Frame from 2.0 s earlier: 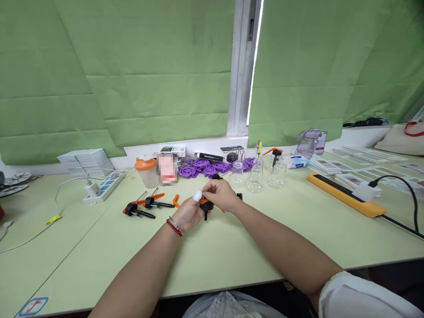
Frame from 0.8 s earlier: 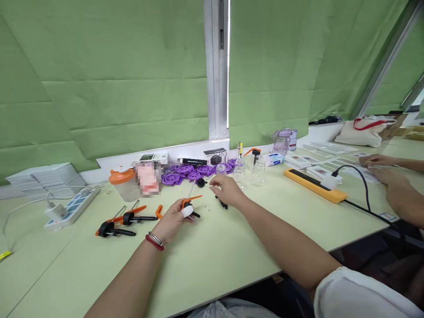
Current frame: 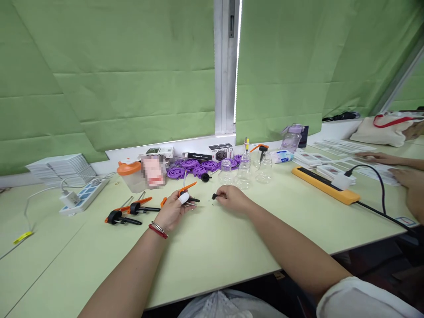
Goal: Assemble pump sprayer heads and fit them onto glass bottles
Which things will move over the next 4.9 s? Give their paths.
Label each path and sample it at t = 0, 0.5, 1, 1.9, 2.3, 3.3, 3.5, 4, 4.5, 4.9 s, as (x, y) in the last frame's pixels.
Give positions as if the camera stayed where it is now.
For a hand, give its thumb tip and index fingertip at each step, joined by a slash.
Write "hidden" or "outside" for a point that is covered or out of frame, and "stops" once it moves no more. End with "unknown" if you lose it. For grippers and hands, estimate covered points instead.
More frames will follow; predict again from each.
black sprayer head with orange lever: (185, 195) (190, 198) (190, 198) (186, 189) (188, 190) (190, 200) (196, 207) (197, 216) stops
black pump tube: (216, 196) (207, 204) (205, 205) (200, 210) (196, 210) hidden hidden (197, 210) stops
tiny metal screw: hidden hidden hidden hidden hidden (212, 205) (212, 205) (206, 205) (200, 205) (199, 207)
left hand: (190, 194)/(188, 192) (198, 207)/(195, 196) (200, 206)/(195, 195) (194, 197)/(189, 179) (207, 218)/(187, 178) (200, 209)/(193, 185) (195, 202)/(198, 192) (197, 200)/(206, 209) stops
right hand: (219, 198)/(218, 199) (209, 206)/(206, 207) (209, 207)/(200, 204) (199, 201)/(193, 199) (194, 203)/(194, 207) (210, 194)/(212, 191) (217, 198)/(214, 198) (215, 205)/(214, 207) (202, 205)/(201, 204) (200, 210)/(200, 208)

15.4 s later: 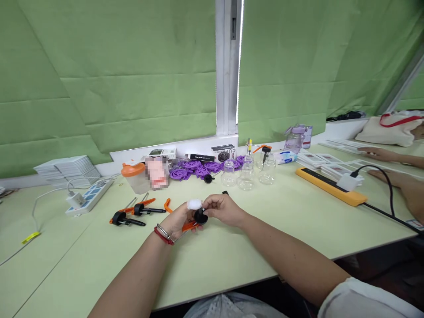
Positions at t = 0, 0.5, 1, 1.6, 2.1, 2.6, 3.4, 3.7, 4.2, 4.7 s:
black sprayer head with orange lever: (200, 216) (200, 217) (193, 197) (177, 193) (169, 198) hidden hidden (124, 213) stops
black pump tube: (199, 211) (199, 211) (200, 205) (196, 205) (189, 208) (157, 215) (148, 219) stops
black sprayer cap with metal rod: (208, 178) (208, 178) (208, 178) (208, 178) (208, 178) (208, 178) (207, 179) (184, 184) (144, 191) (174, 194)
orange trigger lever: (168, 204) (168, 204) (168, 204) (168, 204) (168, 204) (168, 204) (168, 204) (168, 204) (163, 209) (206, 179)
left hand: (200, 203)/(205, 209) (200, 202)/(206, 209) (208, 210)/(202, 192) (208, 210)/(194, 181) (183, 195)/(183, 187) (151, 202)/(147, 198) (154, 198)/(147, 197) (173, 190)/(169, 187) (154, 188)/(150, 187) (182, 194)/(180, 187)
right hand: (204, 215)/(204, 209) (203, 214)/(204, 209) (206, 202)/(206, 208) (205, 210)/(210, 214) (204, 211)/(203, 211) (209, 208)/(207, 207) (211, 180)/(210, 181) (193, 187)/(188, 190) (175, 215)/(175, 206) (213, 188)/(214, 188)

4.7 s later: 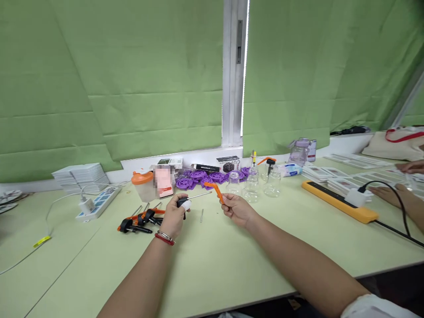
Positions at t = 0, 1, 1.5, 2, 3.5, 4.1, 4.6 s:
black sprayer cap with metal rod: (182, 202) (199, 212) (189, 208) (186, 204) (201, 215) (203, 214) (197, 209)
orange trigger lever: (216, 189) (210, 208) (199, 203) (191, 196) (198, 210) (202, 205) (206, 202)
small metal pin: (201, 215) (201, 215) (201, 215) hidden (197, 204) hidden hidden
left hand: (190, 203)/(187, 196) (209, 215)/(206, 206) (189, 197)/(193, 197) (183, 197)/(188, 195) (200, 202)/(205, 203) (202, 207)/(208, 207) (204, 211)/(201, 206)
right hand: (220, 198)/(220, 198) (217, 215)/(212, 215) (212, 217)/(208, 220) (200, 229)/(201, 231) (199, 204)/(198, 203) (203, 216)/(197, 217) (225, 196)/(227, 196)

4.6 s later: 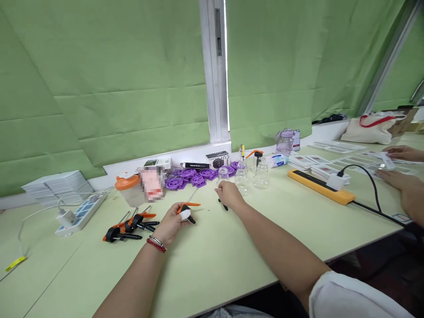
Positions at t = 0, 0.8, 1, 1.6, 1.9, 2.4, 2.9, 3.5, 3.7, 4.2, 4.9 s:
black pump tube: (224, 206) (196, 215) (196, 214) (195, 215) (193, 215) (193, 215) (194, 214) (193, 212) (199, 217) (201, 218) (199, 224)
orange trigger lever: (188, 204) (184, 199) (186, 198) (185, 200) (185, 200) (186, 200) (184, 206) (179, 201) (179, 203) (183, 234) (183, 241)
left hand: (193, 212)/(190, 207) (186, 206)/(182, 203) (190, 209)/(184, 203) (190, 214)/(185, 207) (191, 214)/(185, 207) (193, 213)/(186, 208) (190, 209)/(181, 199) (185, 213)/(192, 203) (185, 212)/(191, 208) (190, 213)/(192, 214) (187, 219)/(193, 219)
right hand: (215, 194)/(216, 193) (201, 217)/(200, 219) (201, 215)/(201, 218) (199, 216)/(199, 219) (200, 217)/(192, 212) (199, 217)/(191, 215) (194, 217)/(188, 216) (195, 215)/(190, 210) (196, 214)/(190, 212) (197, 213)/(198, 221) (194, 221)/(196, 226)

